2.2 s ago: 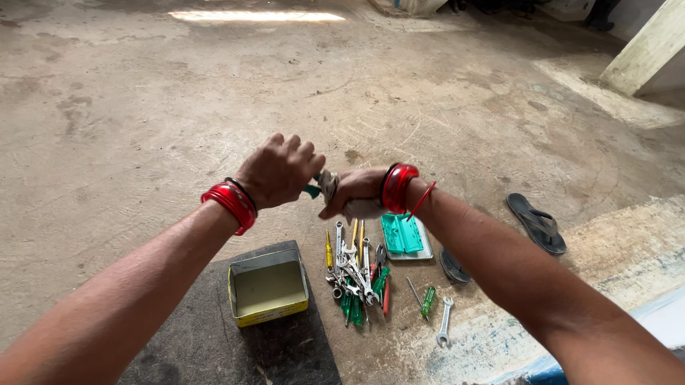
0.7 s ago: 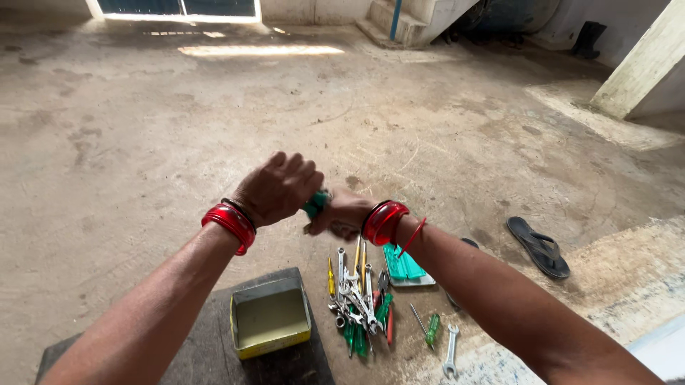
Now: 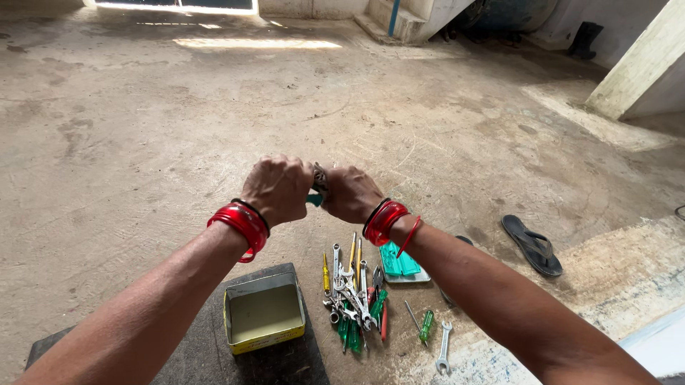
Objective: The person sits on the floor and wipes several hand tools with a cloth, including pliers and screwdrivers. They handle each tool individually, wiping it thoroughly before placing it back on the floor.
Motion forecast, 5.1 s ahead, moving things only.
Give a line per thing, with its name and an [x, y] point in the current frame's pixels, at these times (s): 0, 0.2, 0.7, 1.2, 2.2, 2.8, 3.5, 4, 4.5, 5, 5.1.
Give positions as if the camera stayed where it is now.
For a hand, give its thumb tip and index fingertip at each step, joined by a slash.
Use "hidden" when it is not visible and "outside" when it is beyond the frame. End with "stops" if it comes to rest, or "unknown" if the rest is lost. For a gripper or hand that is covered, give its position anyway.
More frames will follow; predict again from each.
green-handled needle-nose pliers: [314, 196] [313, 203] [308, 208] [309, 199] [305, 165] [282, 170] [294, 172] [294, 172] [276, 186] [262, 184] [261, 186]
crumpled beige cloth: [321, 182] [339, 232] [313, 193] [311, 185] [327, 184] [316, 191] [318, 178] [317, 180] [320, 193] [310, 198] [312, 201]
left hand: [299, 183]/[297, 178] [319, 187]/[307, 177] [284, 209]/[287, 203] [285, 205]/[283, 208] [302, 151]/[311, 170] [270, 159]/[283, 165] [283, 155]/[297, 160] [277, 158]/[295, 153] [251, 158]/[274, 167] [229, 152]/[264, 155] [228, 158]/[260, 162]
right hand: [324, 196]/[326, 192] [313, 239]/[326, 230] [316, 206]/[324, 207] [323, 185]/[326, 189] [319, 166]/[317, 160] [299, 189]/[305, 162] [300, 168]/[300, 156] [298, 175]/[299, 152] [302, 172]/[303, 171] [293, 201]/[288, 187] [293, 203]/[288, 190]

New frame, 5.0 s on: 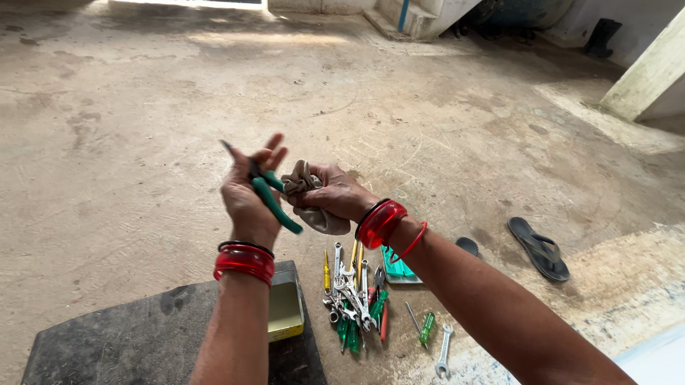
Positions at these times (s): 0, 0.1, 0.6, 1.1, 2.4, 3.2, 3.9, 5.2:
green-handled needle-nose pliers: [261, 183] [261, 184] [260, 185] [277, 182] [281, 194] [263, 185] [264, 193] [277, 192]
crumpled beige cloth: [310, 198] [313, 201] [314, 204] [330, 204] [312, 196] [320, 202] [308, 202] [310, 203]
left hand: [229, 150]/[264, 154] [229, 156]/[261, 160] [229, 156]/[265, 157] [239, 146]/[280, 161] [261, 159]/[279, 175] [231, 149]/[249, 169] [236, 163]/[257, 180] [257, 156]/[275, 176]
right hand: [293, 200]/[288, 186] [293, 202]/[288, 189] [296, 207]/[296, 191] [311, 195]/[306, 191] [292, 191]/[287, 181] [301, 196]/[302, 186] [288, 186]/[286, 181] [279, 183]/[282, 175]

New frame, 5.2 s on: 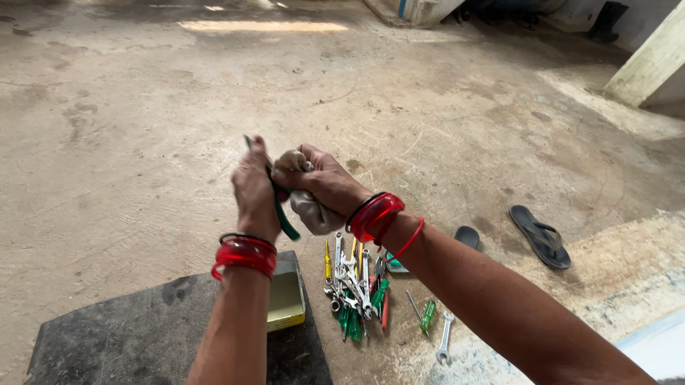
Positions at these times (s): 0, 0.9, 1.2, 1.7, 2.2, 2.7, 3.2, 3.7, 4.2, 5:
green-handled needle-nose pliers: [272, 182] [261, 172] [260, 167] [272, 167] [276, 180] [259, 225] [310, 223] [262, 243] [273, 229] [255, 240]
crumpled beige cloth: [306, 192] [279, 191] [314, 175] [314, 191] [303, 197] [255, 177] [309, 182] [259, 209] [282, 199] [258, 212]
left hand: [252, 144]/[270, 165] [248, 145]/[268, 158] [228, 142]/[252, 148] [248, 139]/[273, 152] [251, 143]/[274, 156] [242, 188]/[269, 175] [295, 196]/[311, 185] [227, 220]/[258, 210] [262, 195]/[281, 191] [246, 207]/[268, 200]
right hand: [275, 172]/[278, 164] [284, 202]/[279, 181] [301, 156]/[304, 154] [289, 166]/[282, 170] [277, 166]/[274, 169] [240, 185]/[243, 167] [305, 187]/[300, 171] [251, 223]/[250, 197] [277, 208]/[280, 190] [260, 233]/[256, 211]

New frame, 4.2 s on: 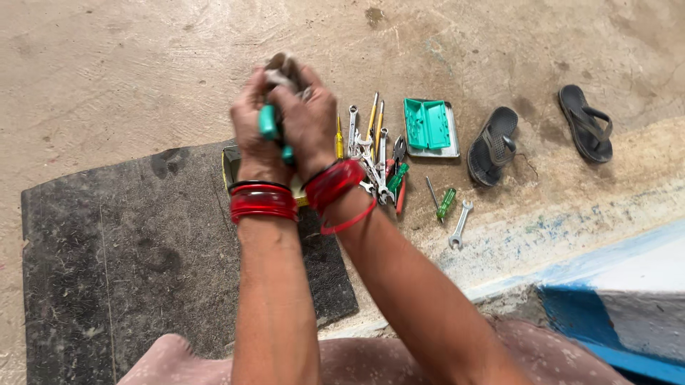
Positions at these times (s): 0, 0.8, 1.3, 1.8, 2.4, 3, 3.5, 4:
green-handled needle-nose pliers: [272, 121] [249, 133] [289, 117] [316, 107] [290, 99] [278, 110] [246, 119] [252, 94]
crumpled beige cloth: [283, 77] [249, 95] [297, 74] [318, 46] [299, 55] [292, 59] [250, 105] [269, 103]
left hand: [253, 70]/[280, 64] [232, 86]/[263, 78] [282, 74]/[298, 70] [297, 61]/[311, 52] [276, 76]/[296, 57] [269, 85]/[290, 73] [230, 89]/[252, 74] [247, 88]/[251, 70]
right hand: [276, 91]/[279, 62] [254, 125]/[246, 94] [296, 72]/[288, 51] [306, 43]/[305, 29] [295, 47]/[289, 32] [286, 55]/[278, 44] [246, 95]/[247, 90] [260, 100]/[263, 103]

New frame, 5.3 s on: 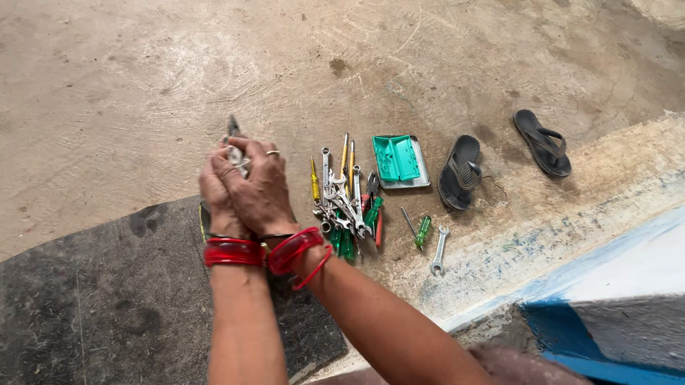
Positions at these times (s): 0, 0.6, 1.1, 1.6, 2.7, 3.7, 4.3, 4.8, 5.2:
green-handled needle-nose pliers: [234, 142] [245, 165] [272, 138] [255, 171] [275, 163] [272, 150] [270, 148] [232, 155] [266, 151]
crumpled beige cloth: [237, 157] [258, 144] [299, 84] [276, 98] [287, 98] [294, 104] [288, 90] [250, 137] [281, 106]
left hand: [228, 144]/[243, 135] [238, 149]/[245, 133] [267, 137]/[275, 116] [248, 148]/[262, 135] [261, 147]/[274, 146] [254, 147]/[262, 149] [254, 139]/[270, 125] [233, 133]/[255, 128] [256, 143]/[264, 131]
right hand: [218, 161]/[235, 147] [247, 139]/[254, 149] [280, 69]/[284, 83] [254, 78]/[261, 99] [267, 85]/[281, 89] [279, 94]/[290, 100] [271, 75]/[277, 84] [241, 128]/[247, 138] [263, 94]/[272, 96]

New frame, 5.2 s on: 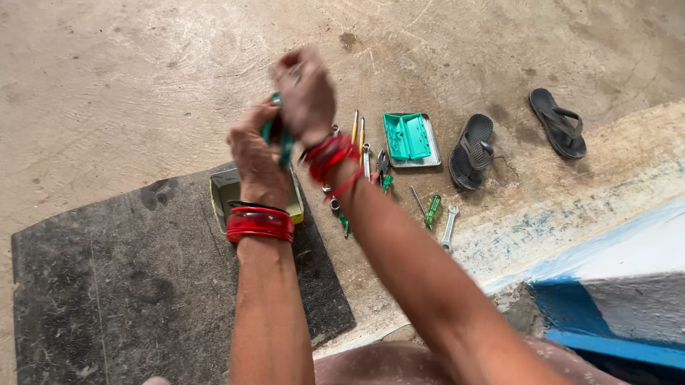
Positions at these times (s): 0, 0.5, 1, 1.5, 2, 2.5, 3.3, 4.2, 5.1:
green-handled needle-nose pliers: [277, 121] [308, 119] [300, 120] [274, 151] [273, 153] [285, 113] [251, 97] [307, 128] [296, 133]
crumpled beige cloth: [293, 74] [332, 60] [327, 51] [275, 105] [271, 106] [281, 70] [261, 113] [316, 52] [316, 51]
left hand: [267, 112]/[274, 99] [295, 118]/[303, 102] [288, 117]/[295, 101] [269, 122]/[279, 114] [260, 107]/[278, 101] [273, 98]/[294, 88] [239, 100]/[259, 95] [290, 112]/[304, 104] [292, 94]/[301, 113]
right hand: [274, 59]/[283, 63] [326, 47]/[327, 50] [323, 34]/[321, 37] [260, 79]/[262, 84] [265, 81]/[269, 84] [291, 28]/[278, 50] [246, 108]/[253, 111] [304, 29]/[308, 40] [299, 31]/[305, 40]

